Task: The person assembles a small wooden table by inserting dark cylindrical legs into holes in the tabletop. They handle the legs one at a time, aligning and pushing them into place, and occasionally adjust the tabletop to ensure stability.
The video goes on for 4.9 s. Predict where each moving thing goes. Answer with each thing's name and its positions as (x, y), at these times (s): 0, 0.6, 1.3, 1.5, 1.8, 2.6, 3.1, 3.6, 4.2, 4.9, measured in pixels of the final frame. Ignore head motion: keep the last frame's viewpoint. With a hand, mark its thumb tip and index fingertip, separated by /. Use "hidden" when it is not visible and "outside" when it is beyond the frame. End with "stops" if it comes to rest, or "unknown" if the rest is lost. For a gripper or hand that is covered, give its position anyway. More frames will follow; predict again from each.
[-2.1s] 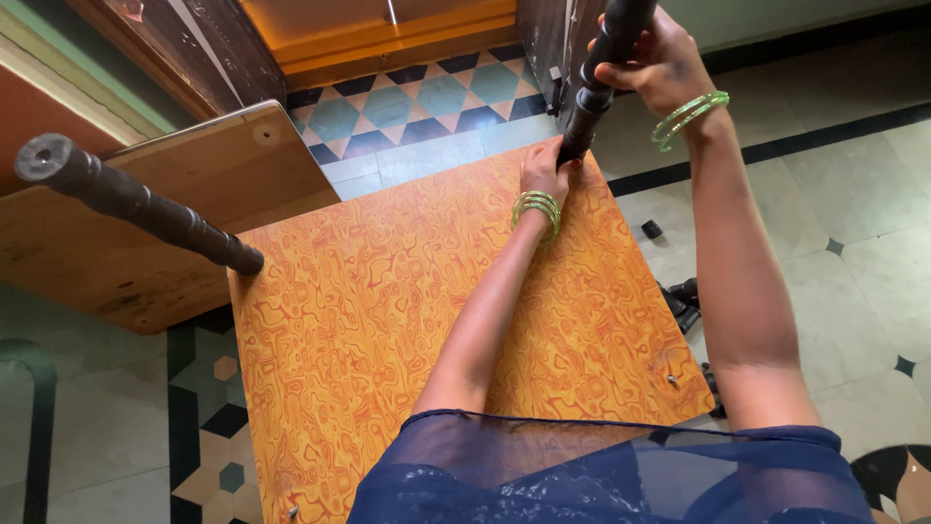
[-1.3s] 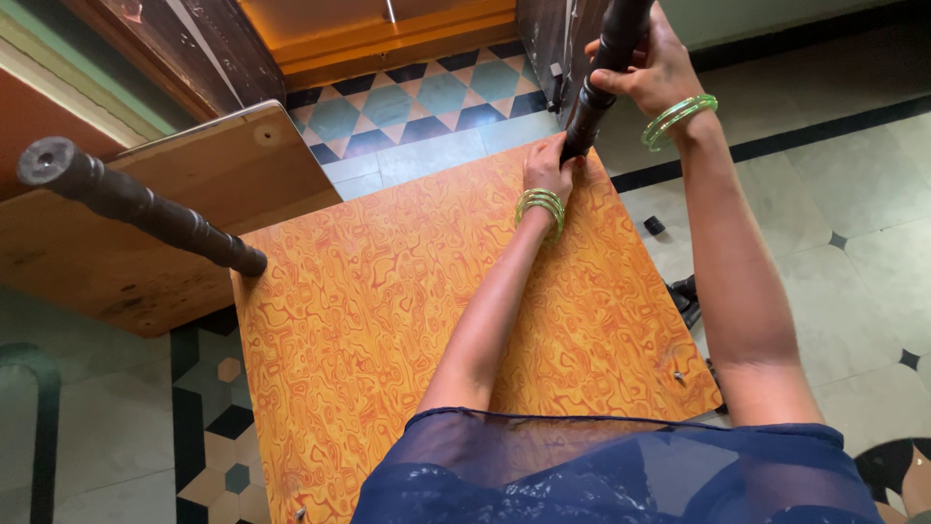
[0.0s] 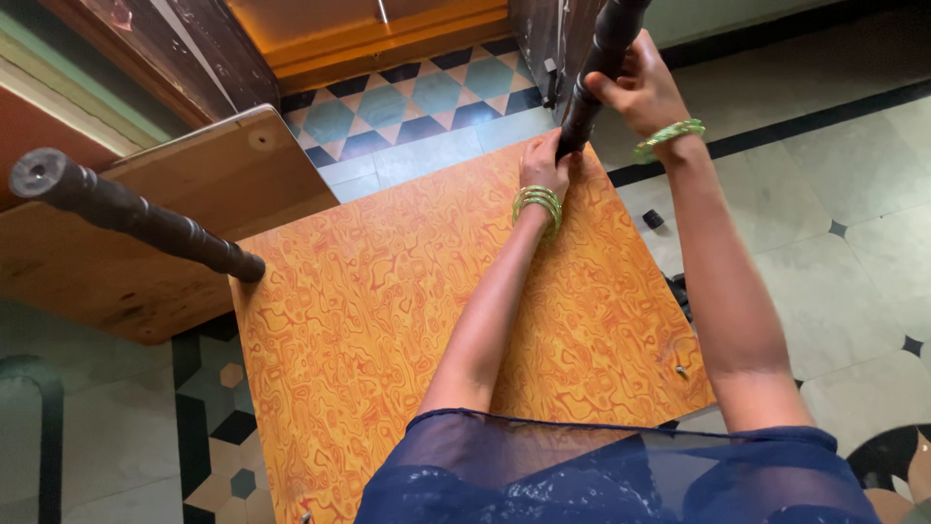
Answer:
small wooden table with orange patterned top: (454, 342) (454, 342) (454, 342) (454, 342) (454, 342) (454, 342) (454, 342) (454, 342) (454, 342) (461, 307)
left hand: (568, 156)/(563, 127) (569, 155)/(564, 128) (570, 153)/(564, 126) (571, 153)/(565, 126) (570, 155)/(565, 126) (576, 153)/(568, 127) (584, 159)/(569, 128) (584, 151)/(565, 129) (591, 147)/(573, 124) (600, 146)/(579, 119)
right hand: (582, 86)/(606, 41) (582, 86)/(614, 41) (586, 85)/(615, 37) (585, 85)/(620, 46) (583, 89)/(620, 54) (596, 91)/(648, 33) (597, 88)/(650, 48) (637, 121)/(650, 124) (618, 136)/(631, 136) (610, 146)/(631, 142)

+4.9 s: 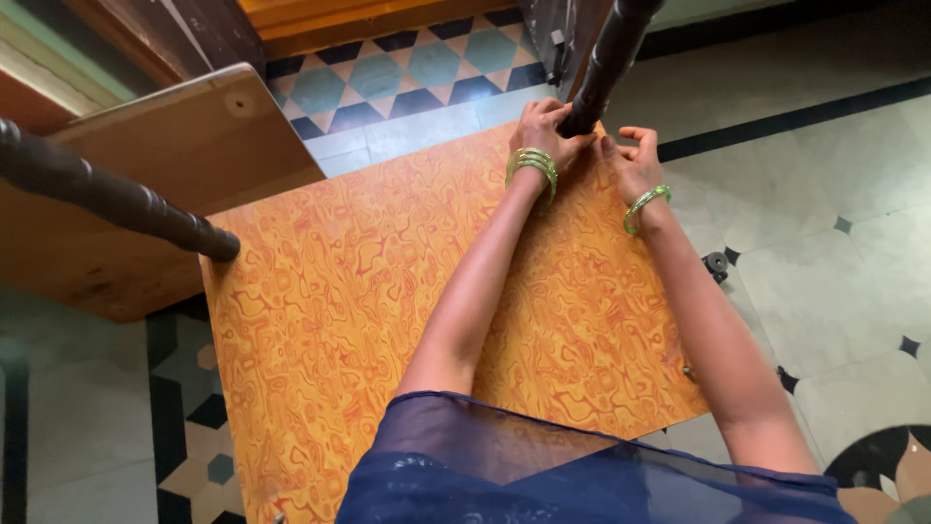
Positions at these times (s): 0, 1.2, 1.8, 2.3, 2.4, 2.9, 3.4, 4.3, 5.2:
small wooden table with orange patterned top: (444, 313) (459, 313) (445, 305) (442, 293) (439, 292) (442, 284) (433, 267) (407, 270) (407, 270)
left hand: (592, 139)/(571, 110) (594, 138)/(577, 108) (513, 154)/(483, 124) (486, 126)/(455, 142) (486, 123)/(455, 139) (485, 110)/(453, 125) (486, 155)/(459, 117) (495, 269)/(480, 224) (506, 285)/(473, 268)
right hand: (603, 139)/(624, 135) (592, 166)/(624, 135) (594, 158)/(625, 132) (600, 154)/(631, 135) (601, 151)/(631, 132) (601, 152)/(632, 134) (593, 144)/(624, 123) (586, 198)/(592, 179) (588, 225)/(610, 185)

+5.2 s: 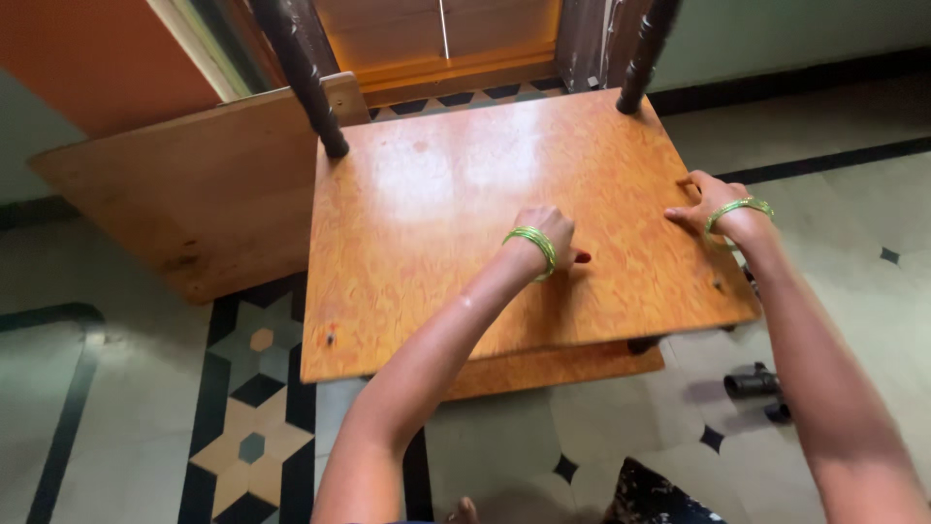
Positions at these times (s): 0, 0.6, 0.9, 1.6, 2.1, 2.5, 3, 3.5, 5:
long dark turned table leg: (647, 52) (647, 52) (647, 52) (647, 52) (647, 52) (647, 52) (678, 18) (676, 39) hidden
left hand: (589, 259)/(555, 246) (570, 289)/(544, 287) (570, 294)/(536, 283) (573, 285)/(532, 271) (571, 287)/(528, 271) (574, 246)/(558, 225) (608, 187)/(596, 153) (615, 186)/(601, 151) (707, 208)/(690, 167)
right hand: (666, 215)/(687, 181) (675, 237)/(695, 215) (669, 242)/(692, 211) (664, 237)/(686, 212) (665, 240)/(690, 213) (655, 213)/(674, 194) (657, 55)/(680, 31) (668, 23)/(685, 17) (717, 312)/(729, 314)

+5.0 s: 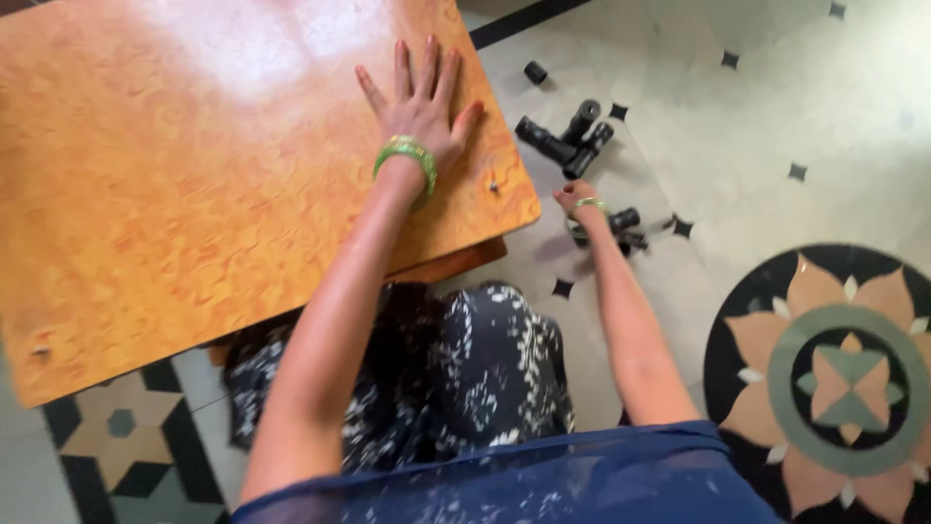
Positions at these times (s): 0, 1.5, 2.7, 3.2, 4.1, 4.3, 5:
short dark hollow table leg: hidden (395, 106) outside outside outside (2, 300) outside
left hand: (475, 106)/(449, 49) (422, 183)/(347, 106) (93, 312)/(11, 315) (89, 313)/(8, 314) (87, 315)/(13, 318) (93, 316)/(18, 317) (80, 322)/(6, 325)
right hand: (552, 191)/(565, 189) (392, 65)/(424, 0) (40, 342)/outside (28, 353)/outside (32, 356)/outside (21, 362)/outside (14, 374)/outside

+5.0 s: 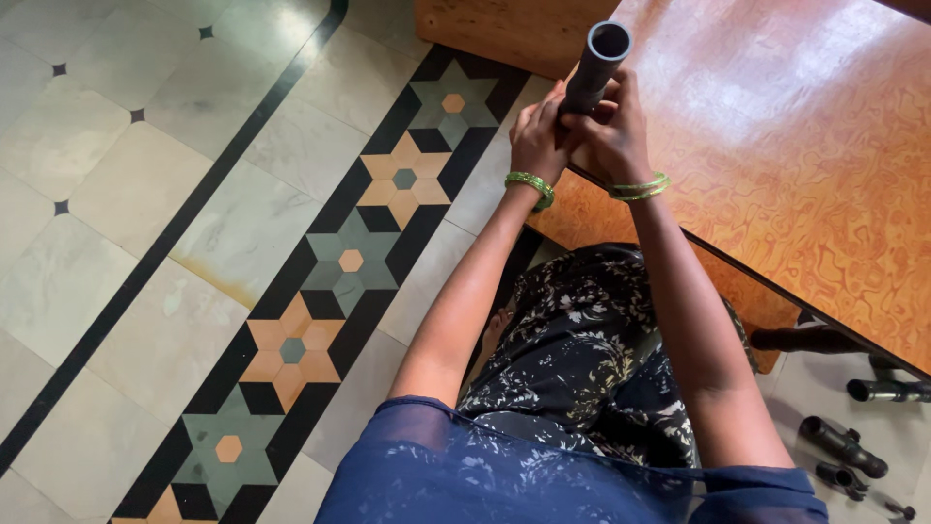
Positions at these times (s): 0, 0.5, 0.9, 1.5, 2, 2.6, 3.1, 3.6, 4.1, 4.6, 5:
left hand: (585, 126)/(567, 91) (584, 126)/(568, 91) (584, 127)/(566, 96) (589, 127)/(568, 94) (591, 128)/(574, 93) (596, 127)/(569, 96) (603, 134)/(570, 88) stops
right hand: (568, 120)/(598, 68) (575, 119)/(601, 67) (575, 122)/(600, 71) (581, 115)/(601, 73) (576, 105)/(607, 61) (595, 70)/(602, 22) (599, 71)/(616, 29) (598, 69)/(599, 24) (596, 67)/(599, 16) (595, 76)/(603, 18) (598, 66)/(598, 23)

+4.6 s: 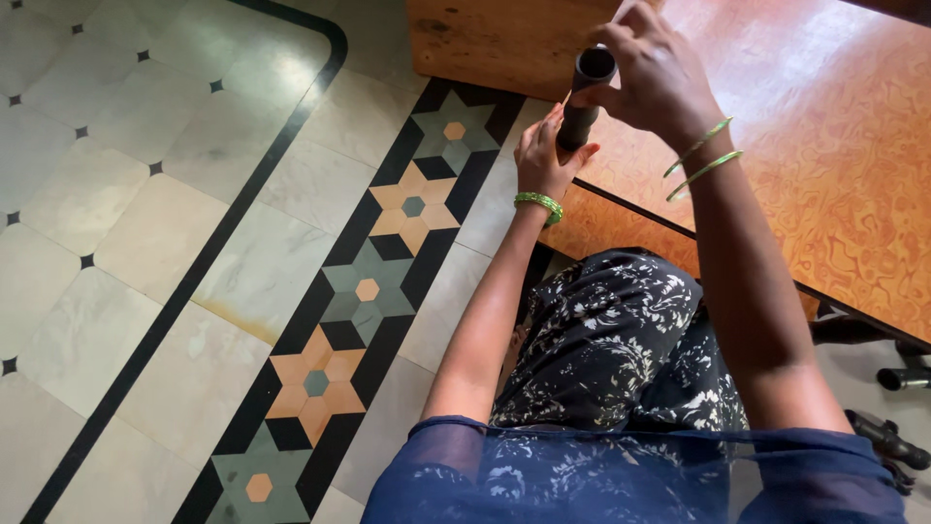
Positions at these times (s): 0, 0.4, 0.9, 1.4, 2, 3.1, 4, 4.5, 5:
short dark hollow table leg: (583, 102) (582, 105) (582, 94) (572, 89) stops
left hand: (598, 151)/(562, 112) (600, 150)/(565, 111) (597, 144)/(555, 102) (608, 94)/(584, 81) (607, 84)/(581, 82) (605, 73)/(574, 84) (599, 100)/(579, 80) (599, 82)/(569, 84) (593, 113)/(580, 98)
right hand: (586, 99)/(589, 45) (588, 89)/(584, 50) (642, 72)/(644, 67) (609, 116)/(616, 110) (610, 120)/(616, 114) (608, 121)/(614, 118) (611, 116)/(614, 116) stops

